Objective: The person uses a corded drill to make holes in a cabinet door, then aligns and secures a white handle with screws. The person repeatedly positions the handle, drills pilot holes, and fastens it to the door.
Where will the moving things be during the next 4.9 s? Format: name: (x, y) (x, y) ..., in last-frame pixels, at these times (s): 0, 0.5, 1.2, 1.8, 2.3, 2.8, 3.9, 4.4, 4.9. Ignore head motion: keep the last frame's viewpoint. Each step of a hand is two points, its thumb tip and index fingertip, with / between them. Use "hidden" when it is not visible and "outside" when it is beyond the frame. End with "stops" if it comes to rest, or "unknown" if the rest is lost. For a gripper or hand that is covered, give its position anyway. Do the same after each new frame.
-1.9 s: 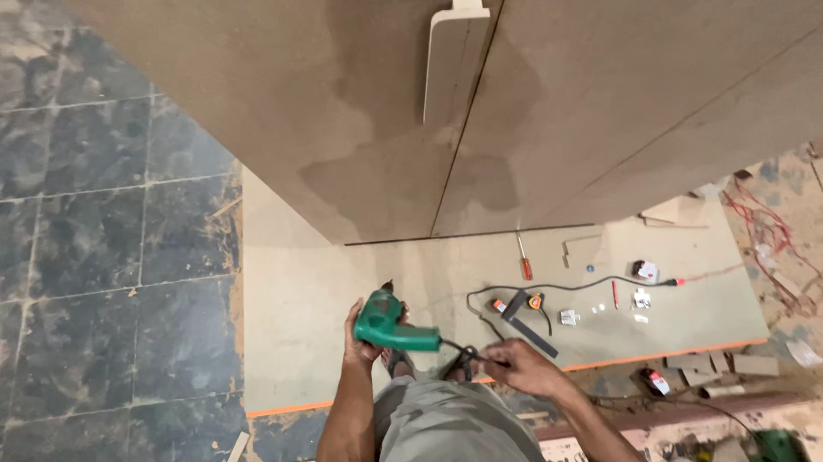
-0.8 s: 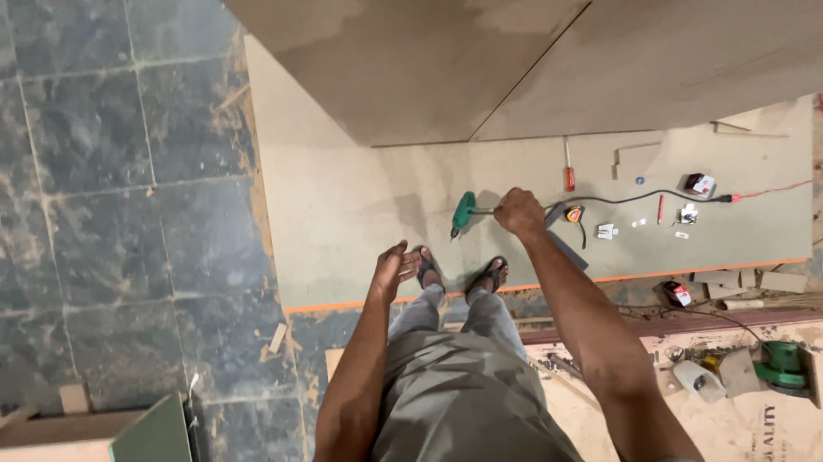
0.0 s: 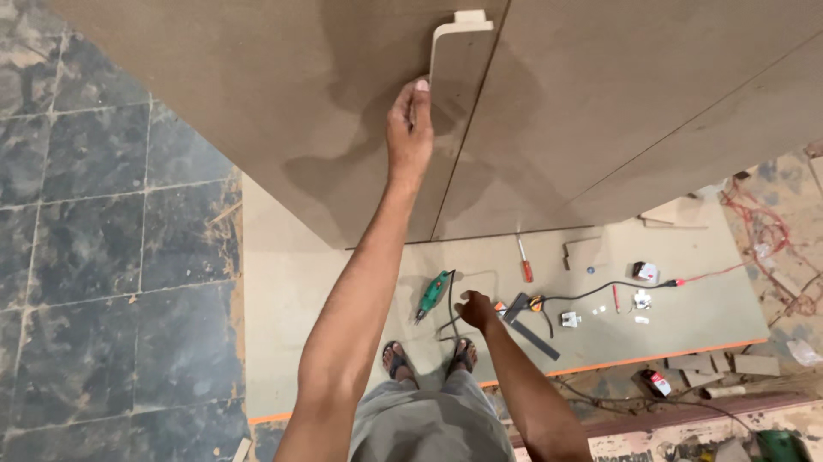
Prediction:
brown cabinet door with white handle: (328, 71) (334, 101) (364, 116) (452, 206) stops
left hand: (421, 88)/(429, 85) (419, 98)/(426, 102) (439, 112)/(439, 62) (437, 138)/(438, 132) (455, 128)/(434, 103) outside (364, 316)/(335, 312) (477, 301)/(463, 285) (502, 275)/(504, 262)
right hand: (454, 302)/(462, 293) (468, 272)/(473, 261) (483, 223)/(482, 207) (441, 149)/(431, 133) unknown

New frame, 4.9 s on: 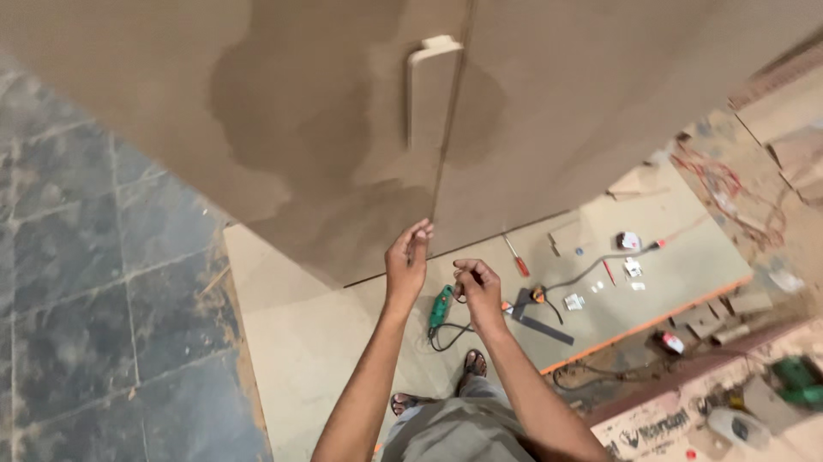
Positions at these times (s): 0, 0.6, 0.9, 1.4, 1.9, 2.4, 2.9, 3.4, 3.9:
brown cabinet door with white handle: (289, 115) (289, 115) (289, 115) (289, 115) (289, 115) (196, 67) (147, 77) (147, 77) (123, 68)
left hand: (422, 235)/(425, 224) (399, 249)/(403, 244) (380, 252)/(386, 246) (369, 269)/(387, 271) (380, 244)/(393, 240) (378, 168)/(367, 144) (429, 133)/(371, 94) (307, 132)/(304, 124) (277, 117)/(264, 89)
right hand: (461, 274)/(456, 267) (425, 273)/(422, 269) (424, 271)/(424, 275) (393, 280)/(393, 266) (423, 277)/(419, 273) (408, 280)/(407, 275) (410, 273)/(407, 273) (395, 259)/(388, 257) (375, 220)/(370, 220)

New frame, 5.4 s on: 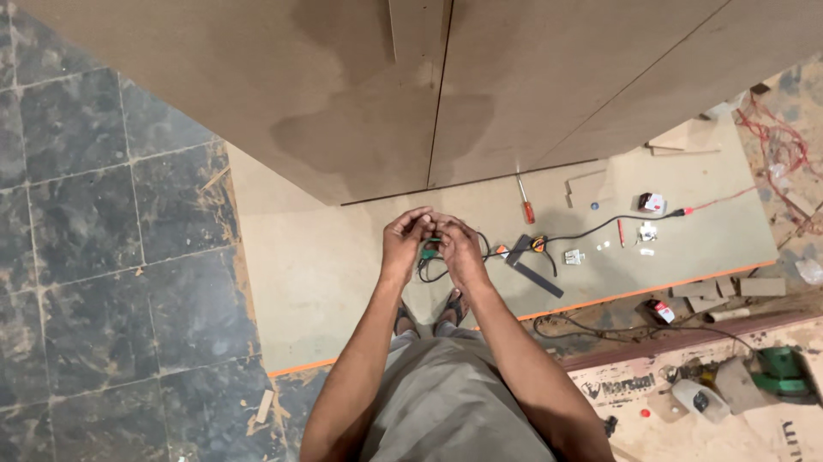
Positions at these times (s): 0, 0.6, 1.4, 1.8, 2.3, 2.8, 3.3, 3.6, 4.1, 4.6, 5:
left hand: (427, 218)/(430, 210) (420, 228)/(415, 227) (424, 229)/(416, 228) (421, 228)/(421, 225) (419, 228)/(421, 224) (427, 226)/(428, 222) (417, 216)/(417, 220) (421, 218)/(415, 224) (412, 215)/(415, 224) stops
right hand: (445, 226)/(434, 217) (430, 237)/(426, 222) (439, 229)/(435, 221) (438, 233)/(438, 234) (439, 231)/(439, 236) (441, 226)/(437, 218) (436, 237)/(423, 215) (435, 234)/(424, 218) (434, 228)/(431, 221) (434, 229)/(432, 233) (428, 225)/(424, 223)

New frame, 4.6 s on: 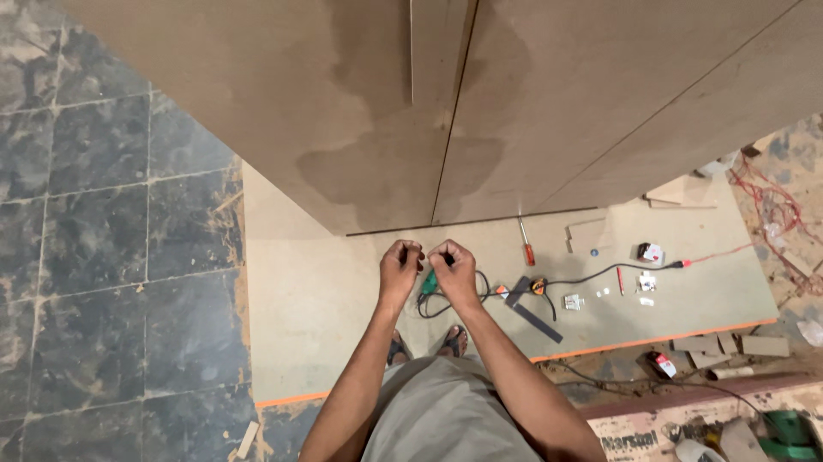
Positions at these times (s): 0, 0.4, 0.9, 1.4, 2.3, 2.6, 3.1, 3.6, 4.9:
brown cabinet door with white handle: (309, 71) (309, 71) (309, 71) (309, 71) (309, 71) (309, 71) (309, 71) (254, 78) (255, 113)
left hand: (415, 244)/(419, 251) (418, 248)/(421, 248) (411, 231)/(415, 224) (388, 273)/(376, 236) (379, 256)/(381, 247) (394, 135)/(396, 119) (407, 113)/(396, 89) (388, 94)/(383, 72) (377, 91)/(373, 72)
right hand: (434, 257)/(433, 261) (429, 253)/(425, 250) (430, 254)/(416, 220) (445, 266)/(451, 226) (443, 224)/(453, 201) (447, 105)/(454, 81) (437, 108)/(451, 84) (461, 89)/(484, 33) (450, 140)/(444, 113)

